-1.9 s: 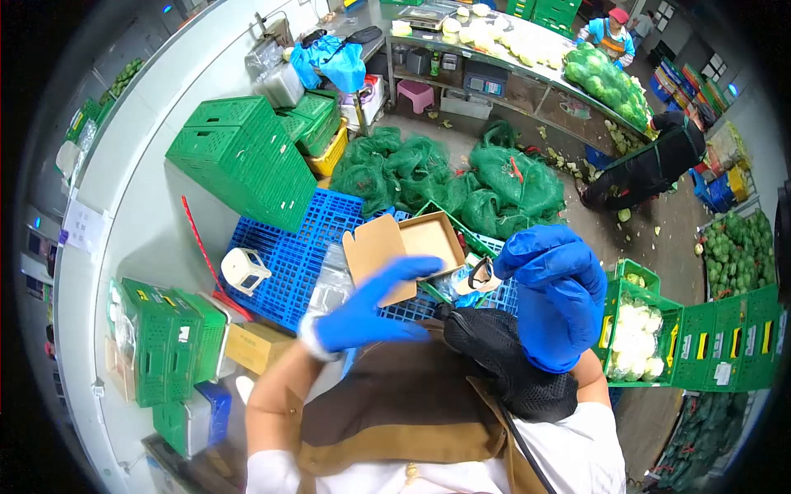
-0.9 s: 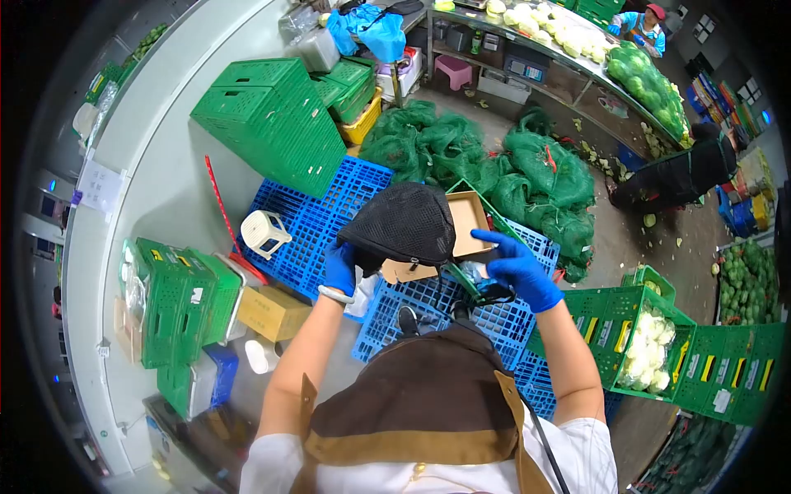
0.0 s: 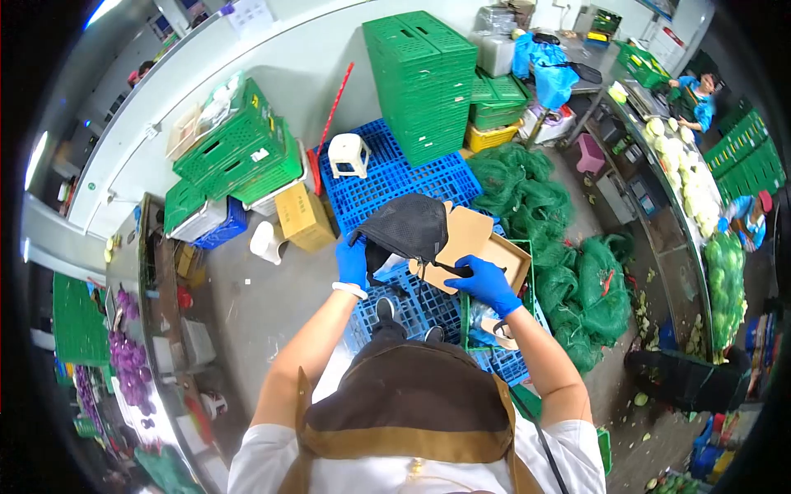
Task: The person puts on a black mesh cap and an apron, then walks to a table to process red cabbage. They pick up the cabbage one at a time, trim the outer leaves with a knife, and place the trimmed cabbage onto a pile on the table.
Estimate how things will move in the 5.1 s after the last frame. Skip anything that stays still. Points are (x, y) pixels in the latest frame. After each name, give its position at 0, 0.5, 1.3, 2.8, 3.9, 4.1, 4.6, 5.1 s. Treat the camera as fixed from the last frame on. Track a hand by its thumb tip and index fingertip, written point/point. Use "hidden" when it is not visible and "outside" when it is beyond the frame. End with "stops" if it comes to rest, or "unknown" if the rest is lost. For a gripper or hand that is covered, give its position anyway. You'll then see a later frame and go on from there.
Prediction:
black mesh pouch: (403, 230) (394, 252) (419, 300) hidden hidden hidden hidden hidden
left hand: (363, 235)/(366, 229) (348, 242)/(365, 228) (401, 279)/(405, 245) (327, 438)/(331, 439) (283, 437)/(288, 437) (269, 435)/(275, 436) (270, 400)/(274, 382) (291, 375)/(277, 359)
right hand: (446, 284)/(457, 267) (438, 275)/(441, 273) (442, 279)/(426, 271) (464, 386)/(460, 384) (474, 403)/(462, 404) (499, 407)/(479, 418) (383, 349)/(375, 353) (344, 341)/(345, 329)

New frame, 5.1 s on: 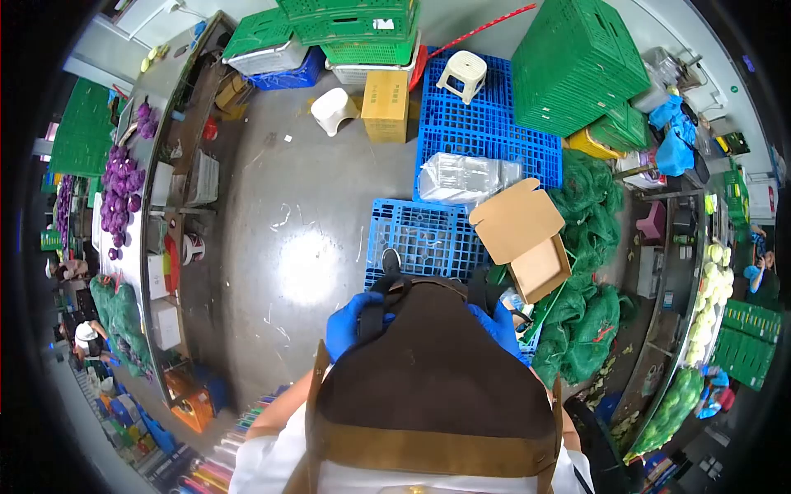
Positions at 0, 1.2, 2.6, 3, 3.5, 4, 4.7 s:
left hand: (386, 320)/(377, 295) (335, 249)/(322, 213) (224, 235)/(219, 232) (215, 221)/(204, 209) (187, 267)/(172, 259) (154, 304)/(152, 297) (163, 354)/(165, 353)
right hand: (470, 309)/(470, 292) (333, 266)/(320, 254) (255, 176)/(256, 177) (213, 190)/(218, 203) (172, 253)/(177, 259) (160, 255)/(164, 254) (131, 307)/(134, 308)

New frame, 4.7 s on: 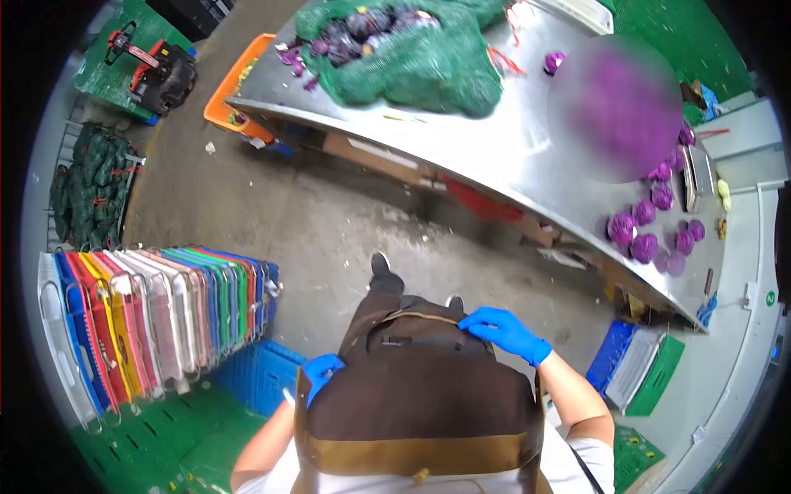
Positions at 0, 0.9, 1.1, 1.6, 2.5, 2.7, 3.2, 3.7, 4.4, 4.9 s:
curved knife with wooden handle: (405, 119) (405, 119) (405, 119) (405, 119) (405, 119) (423, 137) (422, 114) (315, 67) (292, 66) (297, 69)
red cabbage: (368, 23) (368, 23) (368, 23) (368, 23) (368, 23) (368, 23) (377, 16) (292, 41) (276, 64) (276, 57)
left hand: (339, 372)/(339, 367) (416, 62)/(440, 77) (397, 55)/(411, 53) (335, 67)/(357, 76) (299, 61)/(307, 62) (308, 60)/(312, 53) (374, 28)/(364, 8) (282, 43)/(302, 31) (274, 73)/(275, 53) (273, 64)/(278, 48)
right hand: (470, 330)/(462, 318) (441, 40)/(436, 48) (473, 46)/(467, 49) (271, 36)/(288, 30) (396, 119)/(390, 127) (405, 119)/(396, 121) (395, 120)/(400, 120) (304, 70)/(310, 69) (290, 69)/(292, 65) (296, 76)/(298, 73)

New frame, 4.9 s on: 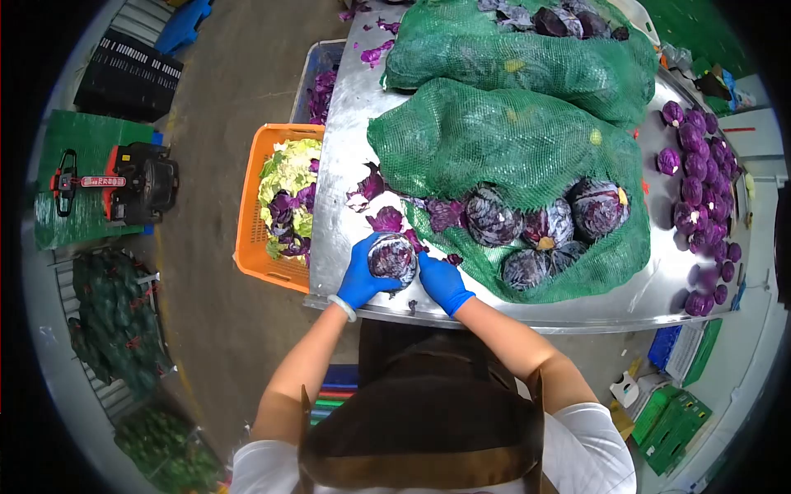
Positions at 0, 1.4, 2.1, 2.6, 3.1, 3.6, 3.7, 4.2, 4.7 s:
curved knife with wooden handle: (419, 253) (410, 257) (405, 274) (402, 253) (413, 224) (388, 256) (381, 250) (402, 225) (393, 255)
red cabbage: (392, 261) (371, 286) (393, 292) (396, 266) (408, 288) (396, 266) (398, 271) (381, 281) (400, 263)
left hand: (403, 284)/(380, 234) (379, 285)/(347, 263) (393, 304)/(388, 258) (417, 281)/(377, 250) (414, 314)/(403, 263) (418, 281)/(370, 251) (419, 283)/(374, 251) (393, 298)/(345, 273) (418, 282)/(376, 245)
right hand: (425, 268)/(424, 260) (413, 269)/(409, 252) (407, 280)/(402, 257) (410, 253)/(409, 241) (415, 240)/(413, 217) (409, 260)/(402, 245) (404, 254)/(395, 240) (408, 229)/(407, 216) (413, 266)/(408, 247)

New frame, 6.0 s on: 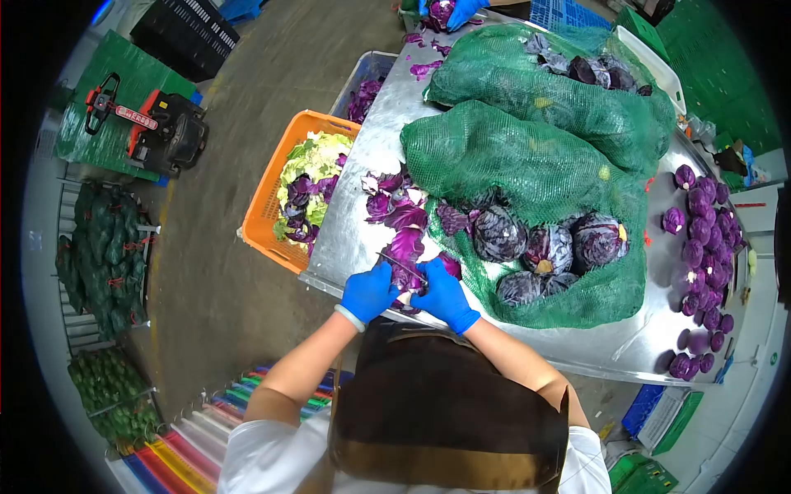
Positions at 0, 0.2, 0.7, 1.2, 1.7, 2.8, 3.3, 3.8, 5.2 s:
curved knife with wooden handle: (405, 268) (408, 260) (420, 252) (420, 268) (424, 253) (430, 257) (423, 262) (425, 258) (413, 244)
red cabbage: (398, 282) (399, 281) (401, 278) (398, 275) (394, 256) (419, 278) (410, 289) (405, 285) (394, 266)
left hand: (400, 290)/(389, 261) (375, 265)/(372, 258) (399, 293)/(379, 258) (370, 279)/(375, 256) (363, 255)/(369, 246) (433, 299)/(420, 248) (408, 313)/(407, 262) (402, 291)/(397, 255) (374, 251)/(399, 249)
right hand: (407, 297)/(420, 266) (413, 288)/(423, 264) (418, 286)/(423, 265) (406, 294)/(422, 266) (411, 280)/(427, 257) (439, 269)/(446, 263) (425, 274)/(433, 254) (423, 271)/(432, 261) (414, 262)/(422, 248)

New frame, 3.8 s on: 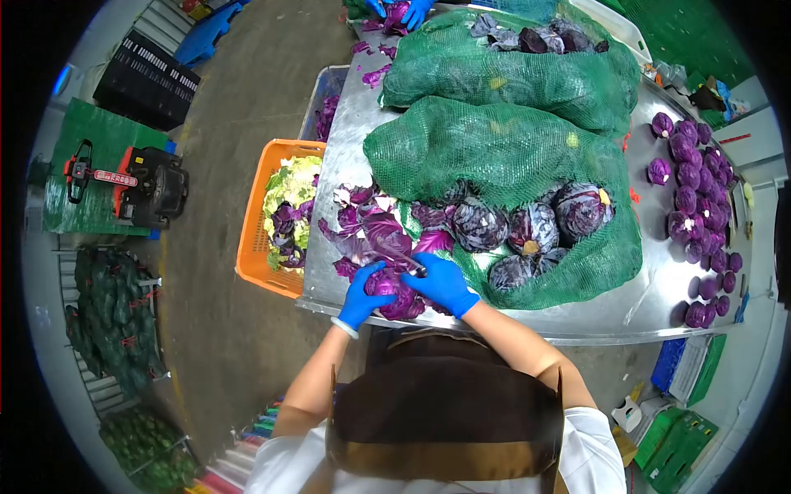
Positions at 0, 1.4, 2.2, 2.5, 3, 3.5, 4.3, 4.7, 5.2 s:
curved knife with wooden handle: (408, 263) (392, 252) (403, 242) (393, 245) (402, 236) (400, 248) (461, 208) (393, 263) (409, 276)
red cabbage: (394, 293) (380, 277) (385, 271) (386, 275) (372, 256) (381, 267) (374, 262) (394, 267) (393, 272)
left hand: (393, 299)/(381, 265) (357, 266)/(382, 259) (401, 288)/(377, 250) (396, 288)/(374, 250) (339, 251)/(365, 235) (350, 262)/(383, 248) (351, 266)/(377, 249) (364, 262)/(392, 251) (370, 256)/(404, 247)
right hand: (408, 277)/(416, 265) (396, 270)/(403, 255) (402, 269)/(409, 259) (404, 264)/(410, 258) (394, 262)/(400, 231) (412, 265)/(418, 249) (460, 235)/(467, 223) (415, 271)/(421, 258) (420, 284)/(432, 262)

